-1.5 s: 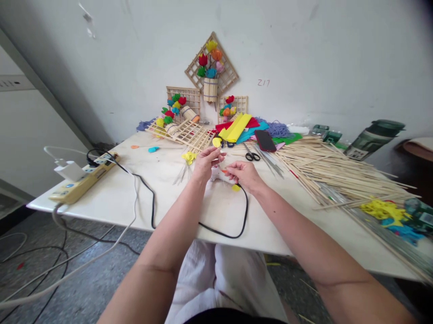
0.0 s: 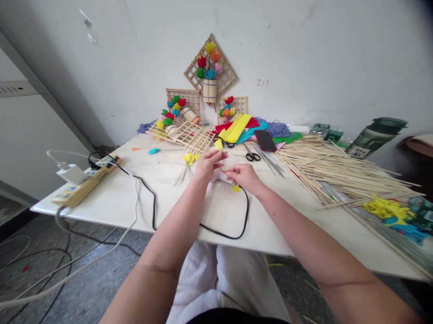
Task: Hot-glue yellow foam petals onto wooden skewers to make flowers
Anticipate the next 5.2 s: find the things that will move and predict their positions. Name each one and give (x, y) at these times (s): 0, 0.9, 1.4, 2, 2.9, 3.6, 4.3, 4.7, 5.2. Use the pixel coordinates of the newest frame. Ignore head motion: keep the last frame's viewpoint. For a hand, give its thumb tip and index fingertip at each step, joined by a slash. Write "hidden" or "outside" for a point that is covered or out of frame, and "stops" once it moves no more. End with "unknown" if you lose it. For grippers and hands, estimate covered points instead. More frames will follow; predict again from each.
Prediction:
yellow foam flower on a skewer: (219, 145) (214, 144) (205, 142) (202, 141) (215, 146) stops
white patterned hot glue gun: (223, 176) (223, 176) (219, 173) (225, 166) (240, 148) (243, 147) stops
left hand: (223, 153)/(222, 152) (218, 150)/(217, 150) (208, 148)/(207, 147) (204, 148)/(203, 146) (217, 153)/(217, 152) stops
right hand: (226, 173)/(225, 176) (229, 170)/(228, 175) (224, 179)/(229, 175) (235, 168)/(234, 163) (233, 160)/(237, 165) (236, 158)/(237, 161) (239, 155)/(237, 164) (238, 155)/(238, 164) (239, 153)/(241, 163)

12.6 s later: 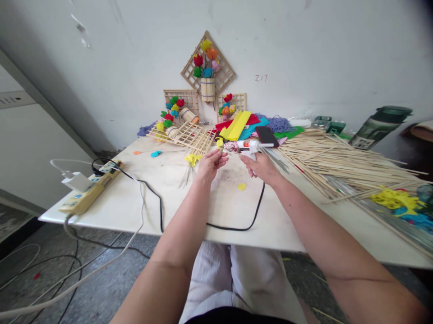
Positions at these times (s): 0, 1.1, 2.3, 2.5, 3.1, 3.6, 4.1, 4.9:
yellow foam flower on a skewer: (220, 143) (221, 143) (208, 139) (209, 140) (214, 141) (218, 142) (225, 144) (228, 147)
white patterned hot glue gun: (244, 147) (243, 148) (236, 168) stops
yellow foam petal: (242, 186) (242, 186) (242, 186) (242, 186) (242, 186) (237, 172) (236, 139) (231, 145)
left hand: (221, 152)/(222, 151) (223, 152)/(223, 151) (211, 146)/(211, 143) (212, 147)/(211, 144) (216, 147)/(215, 145) (220, 149)/(219, 147) (226, 152)/(226, 151) (227, 154)/(227, 153)
right hand: (239, 156)/(246, 165) (238, 156)/(242, 164) (237, 172)/(243, 168) (239, 172)/(244, 167) (242, 185)/(238, 185) (238, 171)/(238, 172) (237, 136)/(240, 137) (233, 144)/(235, 145)

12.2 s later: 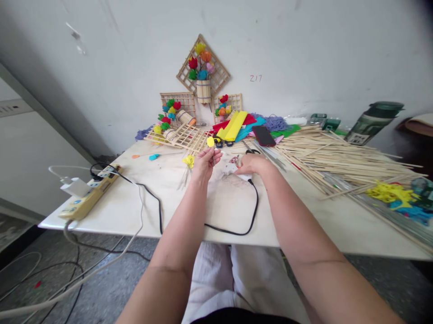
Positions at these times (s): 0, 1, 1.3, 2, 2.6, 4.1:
yellow foam flower on a skewer: (210, 142) (211, 145) (209, 148) (211, 150) stops
white patterned hot glue gun: (238, 168) (228, 165) stops
left hand: (215, 148)/(214, 149) (208, 147)/(212, 148) (214, 148)/(213, 150) (218, 151)/(213, 156) (214, 149)/(213, 152) (206, 143)/(214, 153)
right hand: (235, 173)/(242, 170) (214, 170)/(217, 171) (217, 174)/(218, 174) (222, 168)/(222, 170) stops

